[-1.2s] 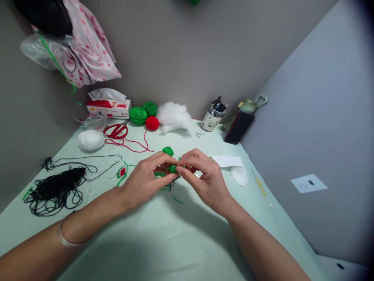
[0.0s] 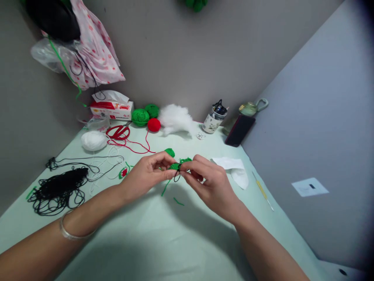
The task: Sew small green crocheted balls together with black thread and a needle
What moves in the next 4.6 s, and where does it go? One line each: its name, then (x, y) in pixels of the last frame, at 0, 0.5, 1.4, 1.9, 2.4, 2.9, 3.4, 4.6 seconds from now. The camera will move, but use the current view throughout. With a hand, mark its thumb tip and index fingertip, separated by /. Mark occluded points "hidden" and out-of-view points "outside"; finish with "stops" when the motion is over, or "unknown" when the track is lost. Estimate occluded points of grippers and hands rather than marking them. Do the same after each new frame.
small green crocheted ball: (175, 166) (167, 160) (173, 181) (176, 162) (177, 163) (171, 158) (159, 151) (174, 194)
sewing needle with black thread: (178, 173) (198, 167) (240, 158) (235, 194) (176, 178) (185, 164) hidden (213, 174)
left hand: (179, 172)/(177, 168) (172, 164)/(171, 157) (173, 183)/(179, 185) (177, 169)/(181, 158) (177, 167)/(179, 160) (174, 160)/(175, 155) (164, 153)/(164, 149) (197, 204)/(194, 203)
right hand: (184, 171)/(181, 176) (221, 175)/(215, 174) (306, 132)/(261, 140) (304, 145)/(285, 152) (179, 168)/(181, 165) (201, 153)/(192, 154) unknown

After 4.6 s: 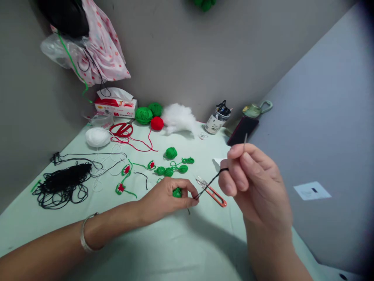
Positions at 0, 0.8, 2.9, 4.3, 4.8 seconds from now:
small green crocheted ball: (177, 193) (173, 187) (173, 160) (177, 161) (179, 165)
sewing needle with black thread: (219, 173) (247, 191) hidden (182, 180) (179, 183)
left hand: (199, 203)/(197, 202) (184, 192)/(179, 196) (176, 167)/(182, 158) (180, 168)/(178, 157) (183, 171)/(178, 163)
right hand: (243, 151)/(233, 156) (355, 177)/(351, 183) unknown

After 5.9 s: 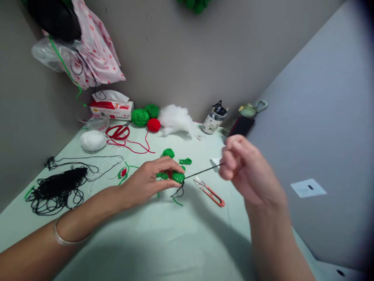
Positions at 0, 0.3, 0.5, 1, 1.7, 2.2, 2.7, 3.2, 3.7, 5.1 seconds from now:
small green crocheted ball: (178, 178) (175, 178) (176, 178) (175, 169) (174, 169) (174, 170) (175, 171) (177, 173) stops
sewing needle with black thread: (206, 170) (258, 153) (245, 149) (183, 188) (184, 185) (183, 185) (181, 184) (179, 187) (176, 186) (174, 192)
left hand: (180, 185)/(184, 176) (178, 185)/(181, 179) (179, 185)/(183, 177) (178, 173)/(181, 163) (177, 173)/(180, 163) (178, 174)/(180, 166) (179, 175)/(180, 166) (182, 179)/(182, 169) stops
right hand: (234, 137)/(233, 146) (334, 125)/(334, 135) (310, 128)/(320, 129) (200, 175)/(193, 177) (199, 174)/(195, 180) (196, 175)/(191, 181) (191, 173)/(186, 176) (188, 172)/(187, 177) (191, 169)/(184, 169) (188, 172)/(183, 177)

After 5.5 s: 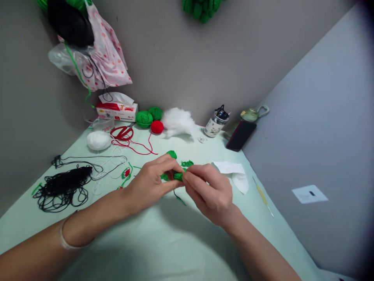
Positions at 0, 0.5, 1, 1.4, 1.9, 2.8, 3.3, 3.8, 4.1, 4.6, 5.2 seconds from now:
small green crocheted ball: (178, 176) (167, 158) (169, 164) (172, 171) (173, 158) (178, 163) (180, 166) (179, 169) (180, 173) (176, 170) (179, 167)
sewing needle with black thread: (177, 195) (186, 199) (198, 204) (175, 182) (182, 176) (181, 183) (179, 184) (184, 176) (191, 177) (216, 176) (211, 198)
left hand: (182, 179)/(183, 177) (166, 161)/(173, 150) (168, 165)/(174, 160) (167, 170)/(178, 166) (177, 167)/(179, 154) (181, 169)/(177, 160) (183, 171)/(180, 165) (178, 174)/(184, 166) (178, 178)/(186, 173) (174, 177)/(178, 174) (180, 173)/(180, 163)

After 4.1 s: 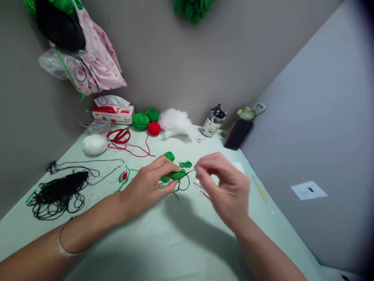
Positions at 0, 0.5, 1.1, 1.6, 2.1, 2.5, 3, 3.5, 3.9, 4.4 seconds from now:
small green crocheted ball: (177, 175) (173, 172) (175, 169) (175, 173) (177, 169) (178, 167) (178, 172) (171, 162) (171, 164) (170, 159)
sewing needle with black thread: (187, 178) (211, 177) (206, 200) (181, 178) (179, 178) (175, 184) (174, 189) (172, 183) (173, 183) (182, 173)
left hand: (175, 180)/(182, 174) (171, 179)/(175, 175) (176, 175)/(176, 164) (173, 176)/(179, 170) (177, 176)/(179, 166) (179, 172)/(180, 163) (179, 175)/(178, 170) (175, 165)/(174, 156) (175, 169)/(175, 160) (171, 159)/(176, 152)
right hand: (198, 168)/(197, 175) (262, 155)/(259, 163) (241, 162)/(237, 168) (186, 175)/(183, 179) (183, 172)/(184, 171) (179, 174)/(180, 171) (180, 179)/(183, 181) (169, 176)/(175, 175) (172, 173)/(175, 179) (196, 163)/(190, 162)

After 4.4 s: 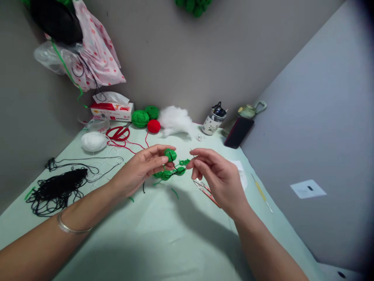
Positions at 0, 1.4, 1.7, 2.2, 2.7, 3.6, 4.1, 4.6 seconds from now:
small green crocheted ball: (170, 156) (174, 164) (175, 166) (174, 170) (171, 169) (173, 161) (172, 161) (174, 164)
sewing needle with black thread: (182, 170) (178, 183) (175, 181) (178, 178) (253, 163) (179, 178) (186, 175) (185, 181)
left hand: (171, 156)/(175, 150) (176, 167)/(178, 160) (178, 170)/(178, 162) (176, 176)/(180, 169) (174, 173)/(176, 167) (173, 162)/(173, 157) (174, 163)/(175, 155) (175, 168)/(179, 158)
right hand: (196, 161)/(190, 159) (184, 168)/(182, 174) (181, 169)/(182, 170) (189, 172)/(184, 174) (367, 135)/(320, 144) (179, 177)/(175, 181) (199, 167)/(193, 170) (196, 166)/(191, 172)

